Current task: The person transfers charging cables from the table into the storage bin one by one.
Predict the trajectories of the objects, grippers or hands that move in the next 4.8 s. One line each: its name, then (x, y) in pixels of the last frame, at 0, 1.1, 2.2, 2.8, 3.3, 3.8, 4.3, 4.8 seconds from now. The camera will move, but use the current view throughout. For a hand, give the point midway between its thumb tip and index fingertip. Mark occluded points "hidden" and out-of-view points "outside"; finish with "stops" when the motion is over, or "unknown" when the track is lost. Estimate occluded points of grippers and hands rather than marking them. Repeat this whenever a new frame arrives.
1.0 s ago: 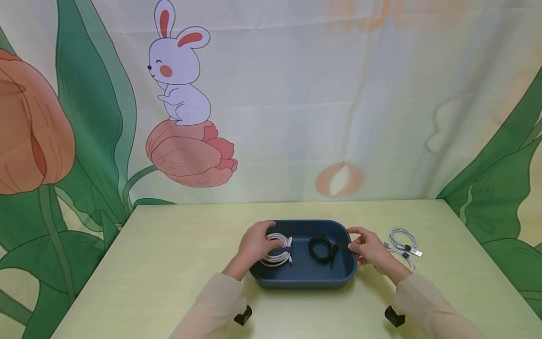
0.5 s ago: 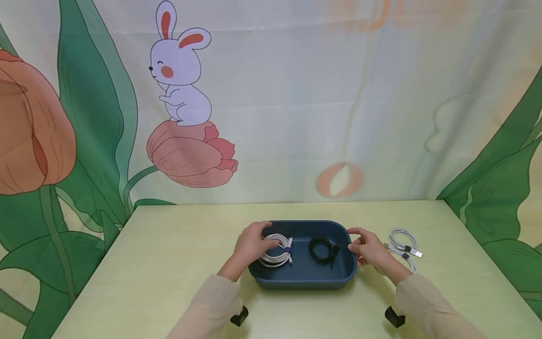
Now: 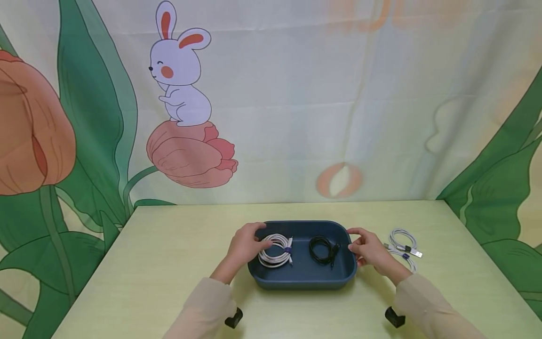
left hand: (263, 226) (251, 226) (247, 231) stops

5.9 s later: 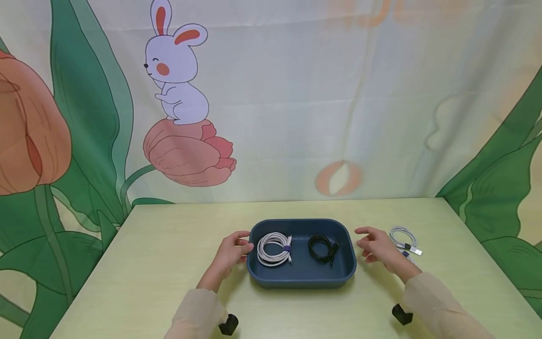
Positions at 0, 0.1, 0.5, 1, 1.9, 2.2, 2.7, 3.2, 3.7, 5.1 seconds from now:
right hand: (341, 228) (342, 228) (346, 228) (352, 230) (360, 234) (363, 236) (369, 238) (374, 239) (381, 241) (389, 249)

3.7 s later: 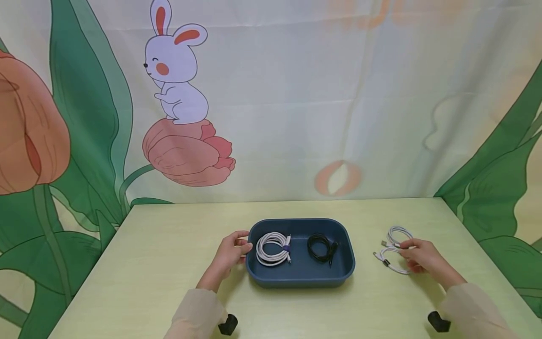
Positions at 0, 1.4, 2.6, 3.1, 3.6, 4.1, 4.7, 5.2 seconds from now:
right hand: (379, 241) (387, 248) stops

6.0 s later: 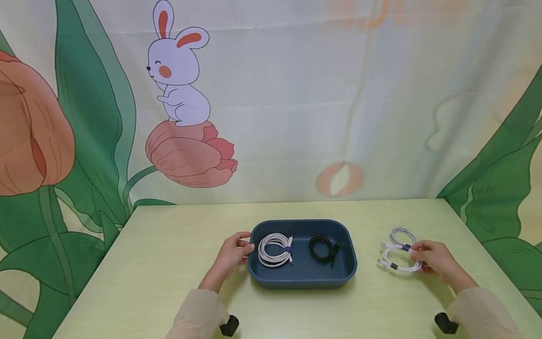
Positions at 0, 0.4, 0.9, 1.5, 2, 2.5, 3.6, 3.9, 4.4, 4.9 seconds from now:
thin white cable coil with blue and black ties: (401, 257) (399, 254) (394, 250) (389, 248) (388, 248) (383, 245) (368, 243) (364, 244) (359, 246) (353, 248)
right hand: (388, 244) (386, 240) (381, 236) (376, 233) (374, 232) (371, 229) (358, 227) (355, 228) (349, 229) (343, 230)

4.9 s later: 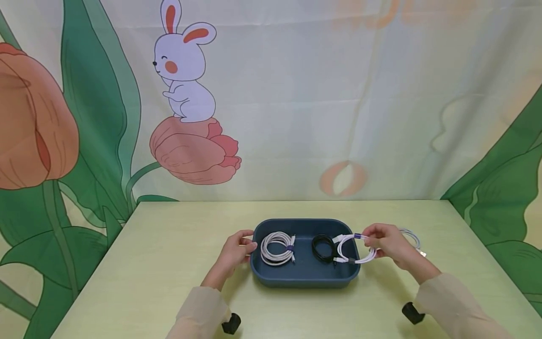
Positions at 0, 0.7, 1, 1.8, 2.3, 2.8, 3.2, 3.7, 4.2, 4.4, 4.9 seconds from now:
thin white cable coil with blue and black ties: (356, 249) (347, 251) (344, 251) (338, 255) (336, 257) (334, 258) (331, 260) (331, 263) (331, 264) stops
right hand: (347, 230) (339, 232) (336, 233) (330, 236) (327, 237) (325, 238) (322, 239) (320, 240) (320, 242) (320, 244) (322, 247)

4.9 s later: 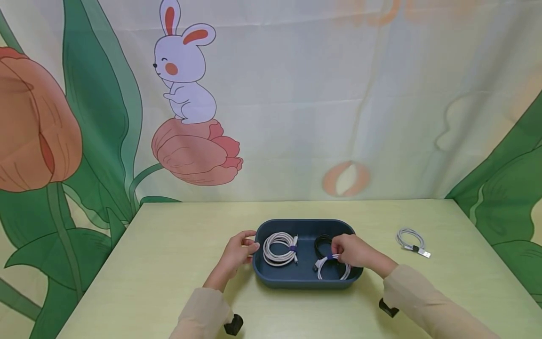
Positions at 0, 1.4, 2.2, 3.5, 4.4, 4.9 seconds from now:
black coiled cable: (328, 248) (328, 248) (328, 248) (322, 245) (311, 248) (310, 248)

